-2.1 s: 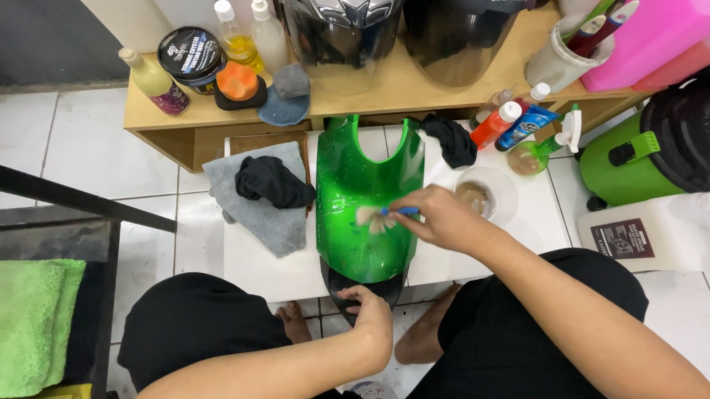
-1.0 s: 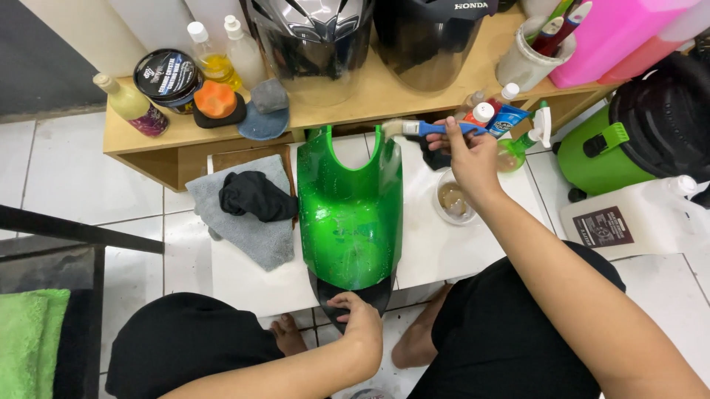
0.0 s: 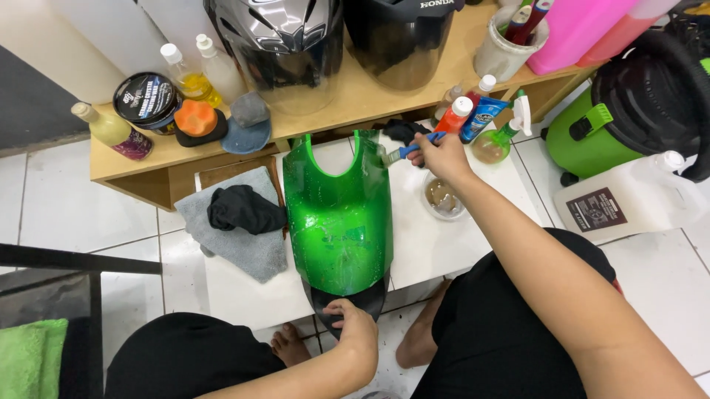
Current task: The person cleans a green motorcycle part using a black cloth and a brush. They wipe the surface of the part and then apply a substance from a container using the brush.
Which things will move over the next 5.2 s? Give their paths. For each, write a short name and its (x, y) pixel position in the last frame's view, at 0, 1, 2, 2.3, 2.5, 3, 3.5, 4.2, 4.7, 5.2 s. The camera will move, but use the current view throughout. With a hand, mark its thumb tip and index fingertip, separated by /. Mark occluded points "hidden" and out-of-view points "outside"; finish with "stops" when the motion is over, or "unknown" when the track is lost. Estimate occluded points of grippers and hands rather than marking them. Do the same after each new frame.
blue-handled brush: (407, 150) (394, 196) (377, 212) (369, 218) (366, 224) (381, 222) (386, 226) (474, 177) (458, 190) (464, 184)
left hand: (348, 338)/(339, 343) (357, 338)/(338, 331) (352, 346)/(340, 344) (335, 335)/(337, 331) (337, 332)/(338, 327) (341, 343)/(341, 333) (381, 341)/(350, 321) (349, 322)/(336, 315) (351, 323)/(337, 304) (345, 320)/(311, 301)
right hand: (417, 133)/(411, 147) (388, 195)/(390, 201) (377, 216)/(372, 214) (362, 225)/(360, 225) (354, 230)/(358, 235) (375, 227)/(374, 225) (392, 231)/(386, 226) (482, 162)/(483, 182) (454, 193)/(456, 191) (464, 179)/(464, 187)

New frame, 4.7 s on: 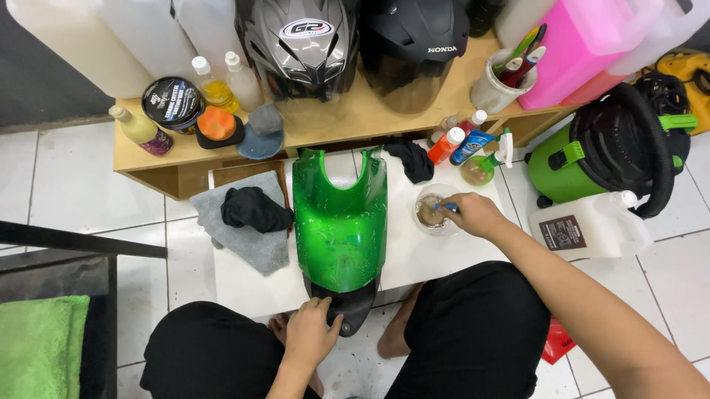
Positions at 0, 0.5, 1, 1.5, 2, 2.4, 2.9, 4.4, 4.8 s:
blue-handled brush: (443, 207) (449, 204) (448, 204) (421, 207) (363, 245) (343, 262) (356, 247) (341, 271) (371, 284)
left hand: (340, 316)/(328, 299) (335, 313)/(306, 294) (342, 314)/(330, 313) (320, 324)/(311, 319) (341, 324)/(337, 319) stops
right hand: (439, 210)/(441, 207) (449, 199)/(448, 205) (450, 205)/(451, 204) (427, 214)/(422, 202) (366, 255)/(363, 246) (346, 270)/(343, 264) (359, 256)/(356, 249) (348, 289)/(343, 275) (377, 301)/(372, 286)

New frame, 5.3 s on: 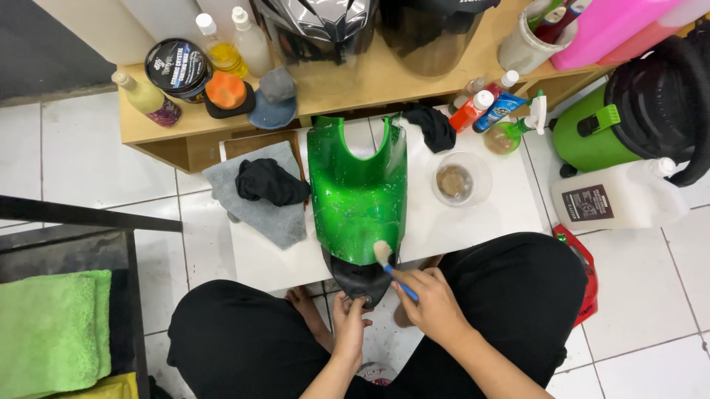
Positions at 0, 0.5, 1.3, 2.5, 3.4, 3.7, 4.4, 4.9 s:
blue-handled brush: (393, 273) (407, 259) (405, 240) (397, 238) (400, 205) (404, 199) (407, 192) (408, 174)
right hand: (392, 286)/(388, 270) (402, 267)/(400, 256) (405, 252)/(402, 239) (400, 254)/(395, 238) (398, 215)/(395, 205) (404, 209)/(401, 201) (407, 203)/(404, 191) (410, 185)/(408, 172)

